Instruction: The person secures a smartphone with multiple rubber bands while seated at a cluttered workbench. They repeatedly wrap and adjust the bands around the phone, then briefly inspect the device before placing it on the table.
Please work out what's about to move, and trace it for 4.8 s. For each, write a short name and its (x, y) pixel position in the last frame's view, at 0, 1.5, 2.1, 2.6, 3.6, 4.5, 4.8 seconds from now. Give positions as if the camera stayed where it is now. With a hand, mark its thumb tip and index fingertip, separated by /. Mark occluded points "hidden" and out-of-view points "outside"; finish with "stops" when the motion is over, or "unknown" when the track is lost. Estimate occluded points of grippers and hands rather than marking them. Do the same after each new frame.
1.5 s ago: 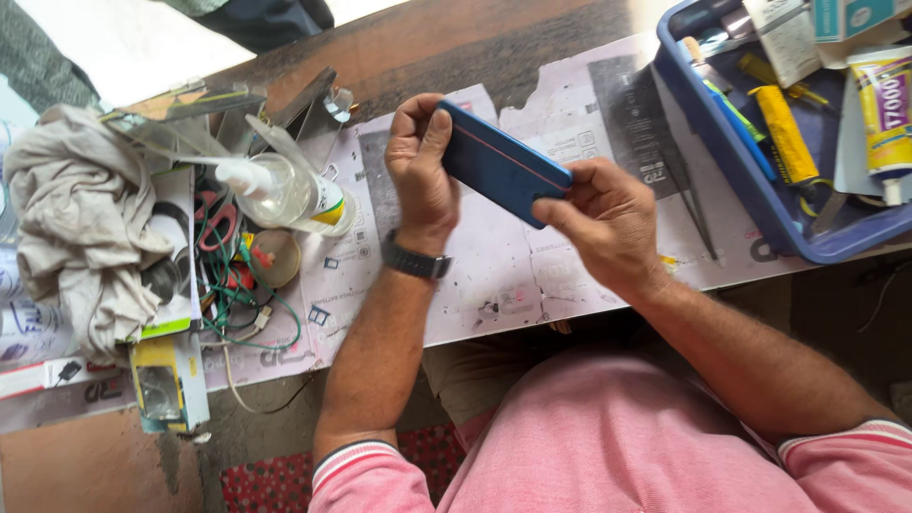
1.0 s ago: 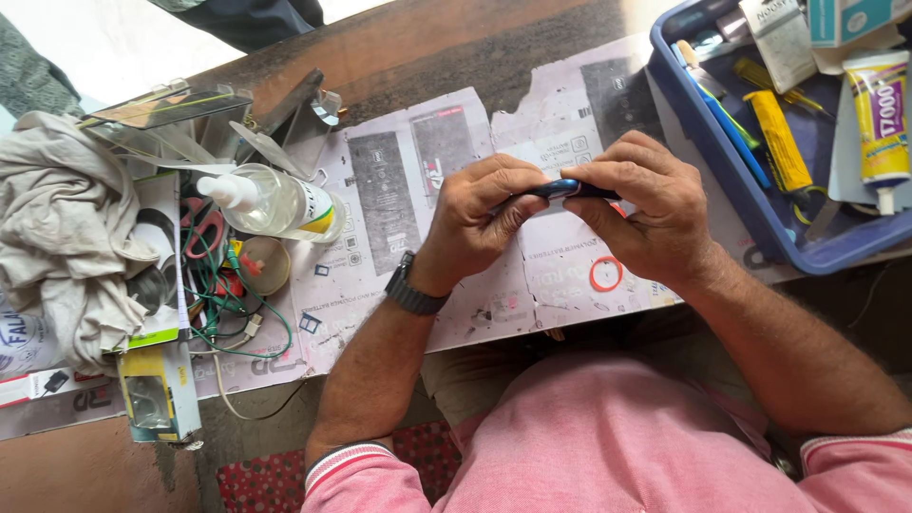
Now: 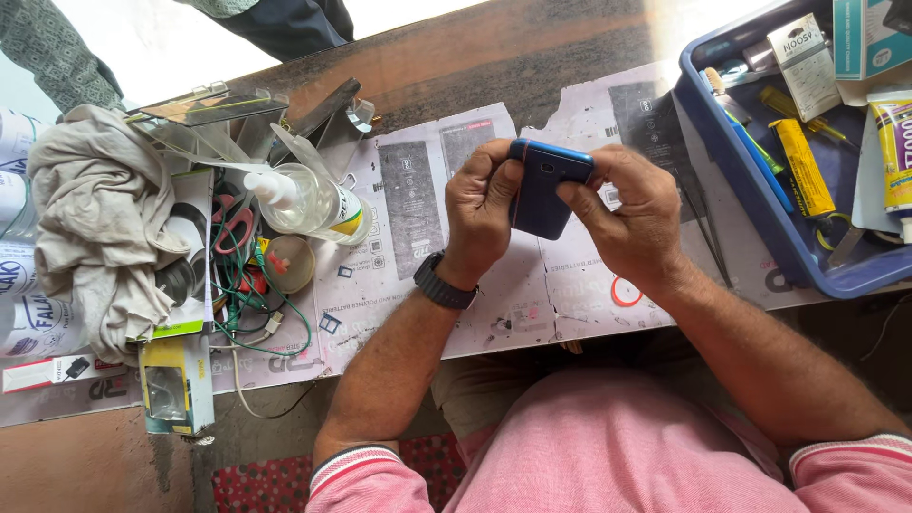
blue smartphone: (546, 185) (541, 191) (516, 209) (519, 227) (531, 219) (553, 230) (555, 230)
red rubber band: (626, 291) (626, 291) (626, 291) (584, 228) (594, 177) (586, 210) (586, 206)
left hand: (521, 166)/(534, 157) (532, 169)/(526, 157) (500, 151)/(511, 144) (536, 179)/(540, 163) (539, 182)/(542, 146) (561, 213)/(566, 194) (564, 214)/(566, 199)
right hand: (555, 189)/(567, 171) (585, 190)/(587, 177) (640, 253)/(629, 245) (600, 217)/(613, 196) (575, 191)/(580, 159) (565, 225)/(574, 198) (567, 222)/(575, 202)

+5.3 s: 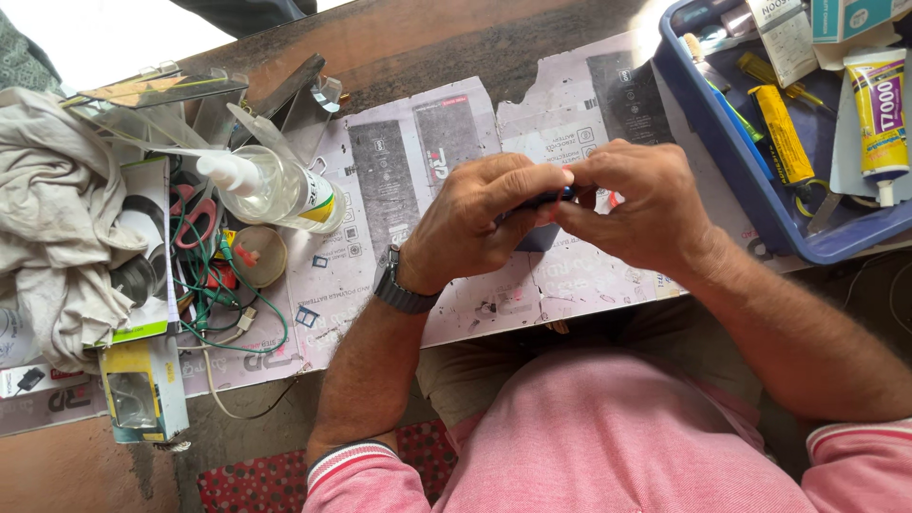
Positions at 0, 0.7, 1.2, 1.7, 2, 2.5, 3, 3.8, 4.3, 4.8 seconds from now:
blue smartphone: (542, 218) (511, 208) (429, 152) (428, 151) (429, 151) (433, 152) (402, 150) (531, 286) (541, 302) (538, 289)
red rubber band: (573, 192) (530, 190) (501, 183) (492, 216) (497, 224) (513, 219) (512, 195) (539, 262) (558, 246) (562, 274)
left hand: (552, 211)/(569, 174) (528, 189)/(533, 145) (411, 99)/(388, 61) (394, 102)/(380, 70) (397, 103)/(384, 72) (397, 101)/(380, 71) (333, 106)/(285, 65) (506, 296)/(461, 278) (573, 443)/(593, 397) (566, 248)/(557, 196)
right hand: (551, 205)/(558, 178) (520, 220)/(515, 203) (534, 243)/(545, 245) (552, 331)/(591, 328) (585, 367)/(588, 342) (627, 398)/(627, 370) (748, 296)/(627, 253) (701, 221)/(564, 194) (568, 257)/(535, 170) (562, 255)/(554, 163)

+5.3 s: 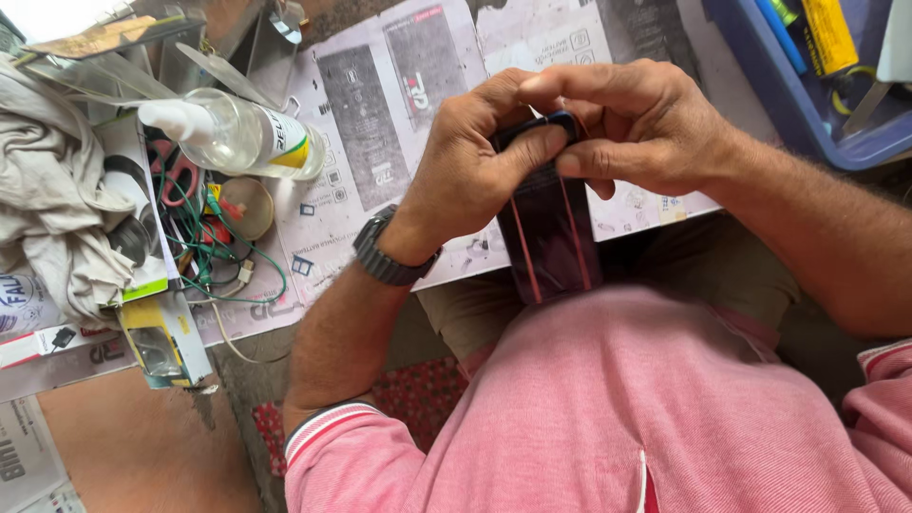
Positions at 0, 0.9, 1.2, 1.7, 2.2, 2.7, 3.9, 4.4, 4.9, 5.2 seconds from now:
blue smartphone: (546, 211) (489, 100) (490, 91) (479, 90) (495, 110) (505, 140) (552, 230) (481, 215) (465, 222) (472, 228)
red rubber band: (569, 214) (501, 77) (503, 71) (495, 65) (507, 93) (516, 118) (538, 230) (462, 225) (449, 244) (454, 250)
left hand: (552, 129)/(558, 97) (415, 28)/(410, 9) (399, 27)/(394, 8) (387, 29)/(383, 21) (404, 55)/(403, 56) (420, 88)/(425, 93) (493, 287)/(501, 241) (417, 217)/(519, 192) (394, 239)/(479, 178) (377, 257)/(481, 196)
right hand: (568, 175)/(529, 96) (567, 151)/(568, 105) (573, 134)/(618, 89) (580, 119)/(637, 89) (584, 139)/(575, 80) (590, 159)/(579, 107) (596, 170)/(570, 175) (550, 168)/(546, 133) (520, 292)/(533, 181) (507, 283)/(534, 219)

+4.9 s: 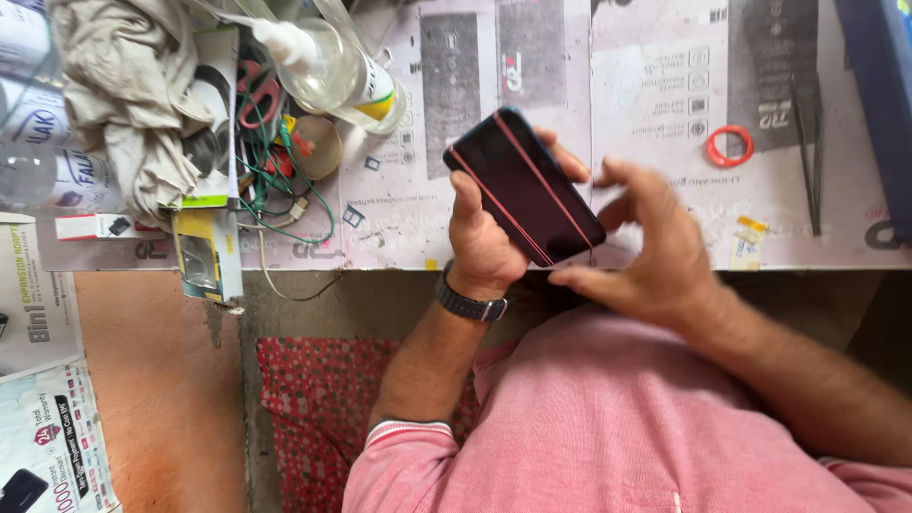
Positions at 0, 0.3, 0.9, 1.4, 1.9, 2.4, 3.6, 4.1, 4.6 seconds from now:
blue smartphone: (524, 188) (531, 196) (538, 172) (540, 165) (527, 160) (525, 166) (546, 146) (582, 159) (569, 124)
red rubber band: (502, 207) (506, 214) (516, 192) (521, 183) (502, 177) (501, 180) (524, 158) (562, 186) hidden
red rubber band: (730, 145) (730, 145) (730, 145) (730, 145) (730, 145) (730, 145) (730, 145) (730, 122) (818, 76)
small bunch of red rubber bands: (730, 145) (730, 145) (730, 145) (730, 145) (730, 145) (730, 145) (730, 145) (726, 127) (745, 147)
left hand: (449, 188)/(549, 145) (430, 203)/(551, 164) (426, 135)/(544, 119) (440, 122)/(551, 102) (429, 101)/(528, 74) (425, 111)/(518, 78) (539, 99)/(568, 84) (625, 132)/(618, 71) (729, 141)/(722, 135)
right hand: (557, 274)/(605, 162) (544, 262)/(598, 201) (551, 254)/(599, 167) (549, 257)/(599, 160) (577, 243)/(588, 182) (579, 244)/(586, 180) (734, 118)/(742, 92) (733, 121)/(736, 106) (814, 86)/(815, 83)

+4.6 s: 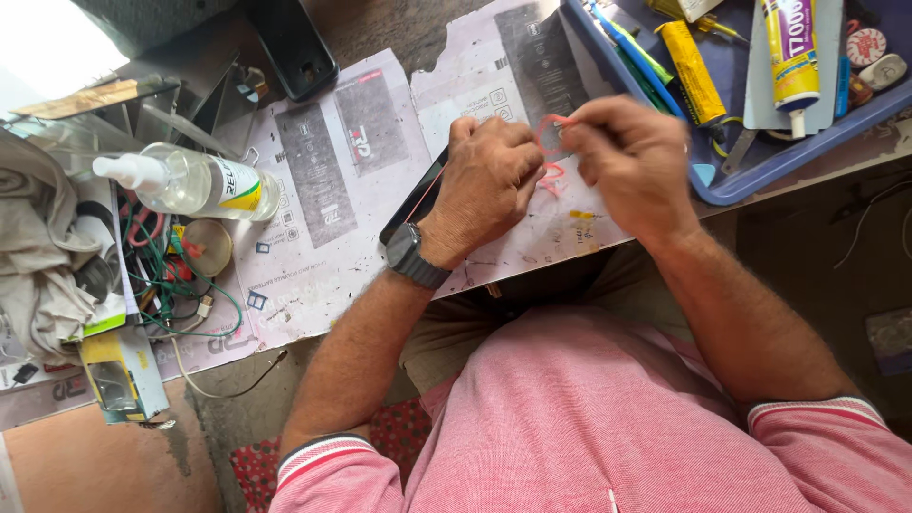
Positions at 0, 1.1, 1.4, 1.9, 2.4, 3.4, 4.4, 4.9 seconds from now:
blue smartphone: (419, 197) (439, 192) (447, 190) (446, 219) (470, 240) (511, 284) (509, 280) (451, 242)
red rubber band: (553, 124) (494, 169) (481, 179) (488, 190) (474, 221) (516, 279) (508, 286) (478, 240)
small bunch of red rubber bands: (550, 178) (533, 208) (526, 221) stops
left hand: (545, 174)/(539, 172) (467, 223)/(420, 179) (462, 224)/(420, 192) (436, 228)/(430, 187) (450, 261)/(456, 229) (493, 297)/(482, 248) (487, 297)/(498, 264) (441, 262)/(434, 224)
right hand: (571, 125)/(571, 122) (482, 193)/(494, 162) (470, 197)/(476, 152) (472, 215)/(471, 177) (480, 263)/(464, 195) (492, 317)/(489, 250) (497, 314)/(482, 255) (516, 273)/(516, 258)

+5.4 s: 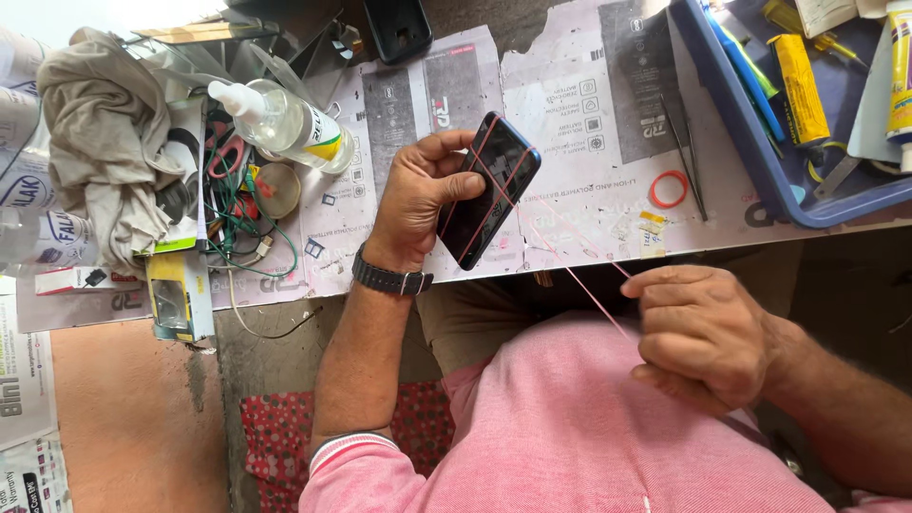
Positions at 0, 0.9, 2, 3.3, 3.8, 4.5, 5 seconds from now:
blue smartphone: (489, 190) (477, 181) (560, 282) (553, 269) (547, 247) (542, 241) (578, 280)
red rubber band: (570, 256) (590, 254) (589, 297) (625, 262) (648, 221) (625, 212) (567, 264)
left hand: (481, 183)/(483, 137) (464, 171)/(468, 132) (542, 291)/(554, 256) (522, 287)/(522, 247) (520, 256)/(524, 232) (519, 245)/(528, 226) (545, 293)/(571, 255)
right hand: (625, 372)/(654, 355) (841, 379)/(742, 353) (590, 313)/(591, 336) (594, 274)/(606, 254) (619, 235)/(615, 213) (595, 258)/(597, 193) (562, 312)/(546, 229)

